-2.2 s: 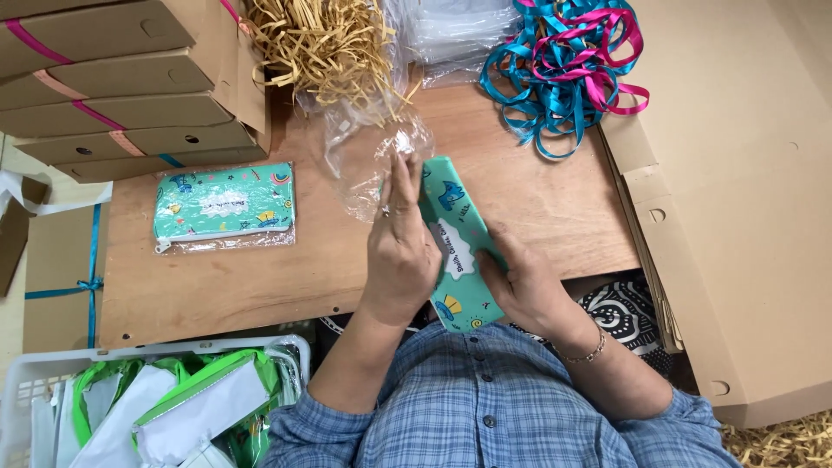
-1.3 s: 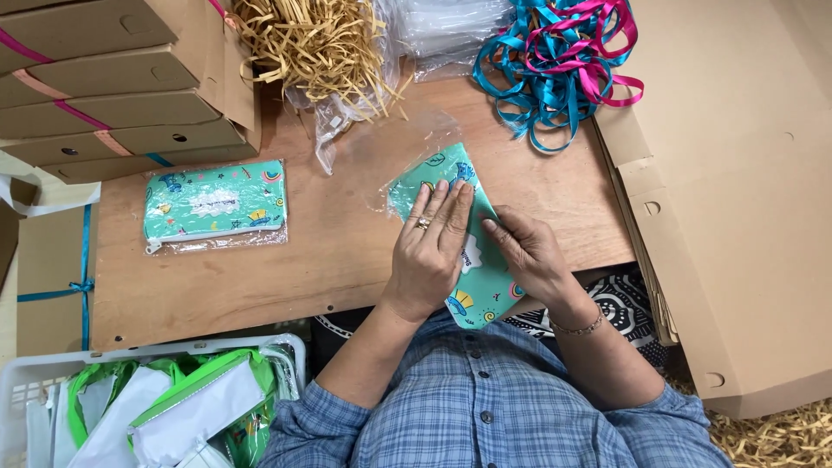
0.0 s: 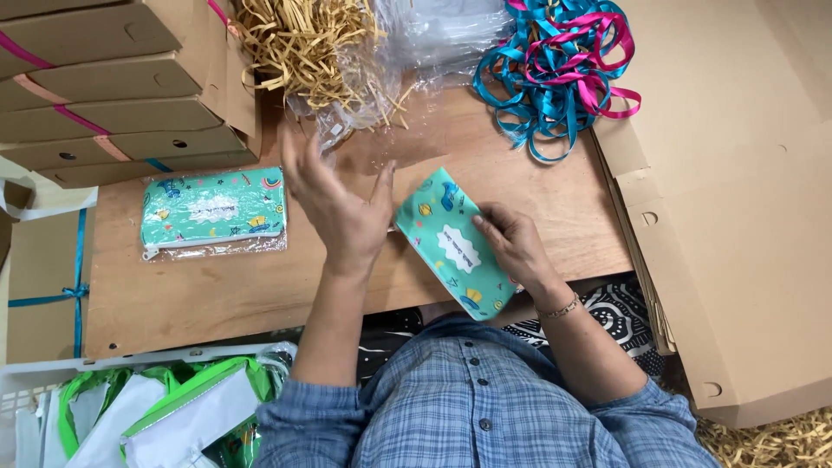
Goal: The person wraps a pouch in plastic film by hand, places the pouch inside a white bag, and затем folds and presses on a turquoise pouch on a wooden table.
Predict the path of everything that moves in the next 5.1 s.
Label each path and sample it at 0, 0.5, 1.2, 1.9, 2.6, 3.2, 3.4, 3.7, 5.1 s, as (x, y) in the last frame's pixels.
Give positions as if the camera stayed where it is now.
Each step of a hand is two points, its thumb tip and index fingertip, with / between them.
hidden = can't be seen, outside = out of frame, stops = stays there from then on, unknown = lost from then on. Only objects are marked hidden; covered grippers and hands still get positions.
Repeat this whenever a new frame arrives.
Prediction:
turquoise printed zipper pouch: (456, 244) (469, 243) (470, 243) (474, 239) (517, 253) (553, 253) (552, 259) (513, 263) (492, 223)
clear plastic wrapping sleeve: (380, 143) (409, 110) (431, 109) (374, 161) (411, 157) (421, 158) (423, 155) (439, 152) (478, 160)
left hand: (387, 158)/(316, 132) (392, 60)/(369, 18) (389, 24)/outside (424, 238)/(413, 210) (425, 231)/(422, 188) (450, 227)/(448, 211) (450, 210)/(448, 197) (463, 195)/(469, 176) (459, 204)/(398, 178)
right hand: (469, 216)/(463, 212) (487, 218)/(481, 216) (490, 219)/(482, 214) (493, 214)/(488, 212) (547, 233)/(539, 230) (586, 234)/(580, 230) (584, 242)/(578, 237) (543, 255)/(539, 248) (528, 214)/(531, 201)

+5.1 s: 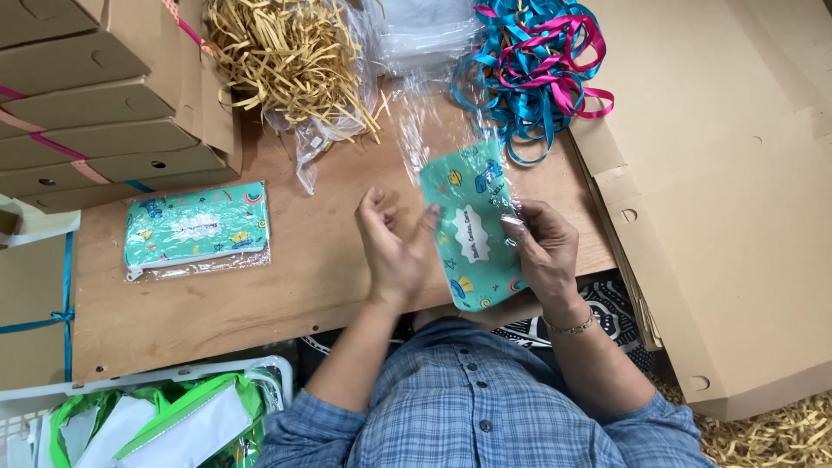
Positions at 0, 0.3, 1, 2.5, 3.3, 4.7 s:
turquoise printed zipper pouch: (472, 230) (427, 192) (414, 196) (382, 241) (381, 245) (401, 226)
clear plastic wrapping sleeve: (455, 169) (427, 198) (417, 198) (391, 238) (390, 243) (408, 224)
left hand: (437, 213)/(378, 191) (401, 196)/(384, 185) (442, 270)/(431, 268) (440, 228)/(391, 197) (443, 231)/(398, 200) (433, 211)/(395, 173)
right hand: (507, 220)/(509, 207) (483, 221)/(480, 189) (455, 202)/(460, 199) (476, 168)/(479, 148) (446, 189)/(456, 168) (464, 218)/(474, 218)

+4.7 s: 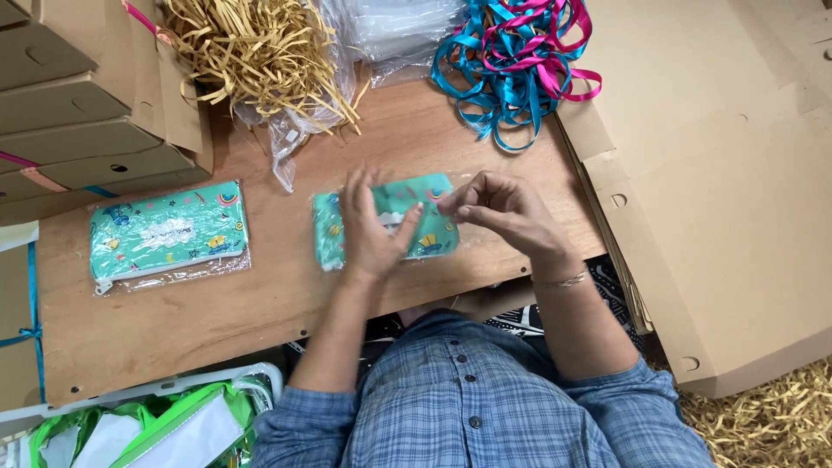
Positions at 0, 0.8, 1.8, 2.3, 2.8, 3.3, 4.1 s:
turquoise printed zipper pouch: (386, 221) (427, 267) (430, 243) (431, 229) (429, 237) (427, 265) (427, 241)
clear plastic wrapping sleeve: (393, 220) (428, 262) (431, 232) (431, 221) (427, 220) (427, 260) (427, 241)
left hand: (419, 204)/(376, 165) (428, 216)/(436, 190) (400, 200)/(417, 188) (383, 182)/(386, 176) (366, 182)/(356, 191) (404, 216)/(397, 184) (382, 184)/(372, 192)
right hand: (451, 212)/(462, 211) (517, 186)/(505, 134) (462, 193)/(463, 188) (483, 168)/(495, 146) (497, 159)/(488, 175) (474, 222)/(463, 198) (440, 170)/(453, 153)

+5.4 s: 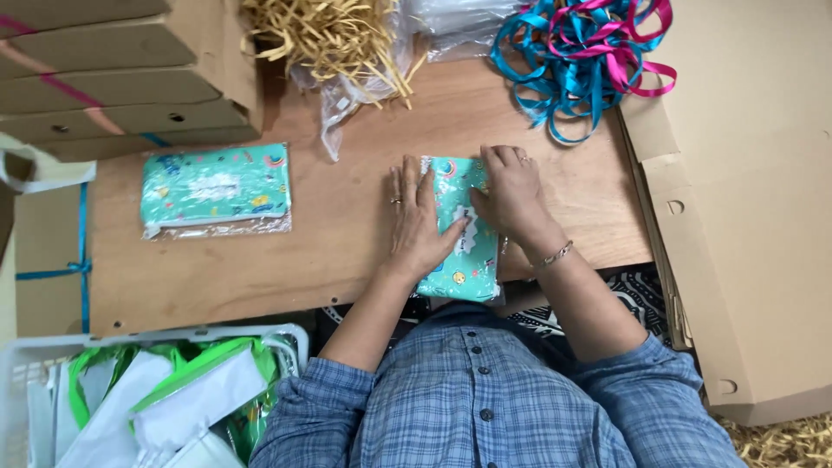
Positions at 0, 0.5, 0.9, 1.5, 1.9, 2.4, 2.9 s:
turquoise printed zipper pouch: (459, 229) (462, 215) (338, 217) (207, 192) (204, 188) (217, 182) (212, 183)
clear plastic wrapping sleeve: (459, 229) (462, 215) (338, 216) (207, 192) (204, 188) (217, 182) (212, 183)
left hand: (468, 222)/(430, 169) (404, 229)/(395, 216) (258, 180)/(243, 176) (124, 170)/(118, 168) (183, 181)/(124, 182) (193, 176)/(145, 164) (188, 182)/(129, 171)
right hand: (473, 195)/(482, 149) (510, 166)/(512, 148) (413, 207)/(411, 187) (283, 192)/(283, 184) (286, 190)/(296, 167) (291, 201)/(299, 172) (284, 208)/(297, 172)

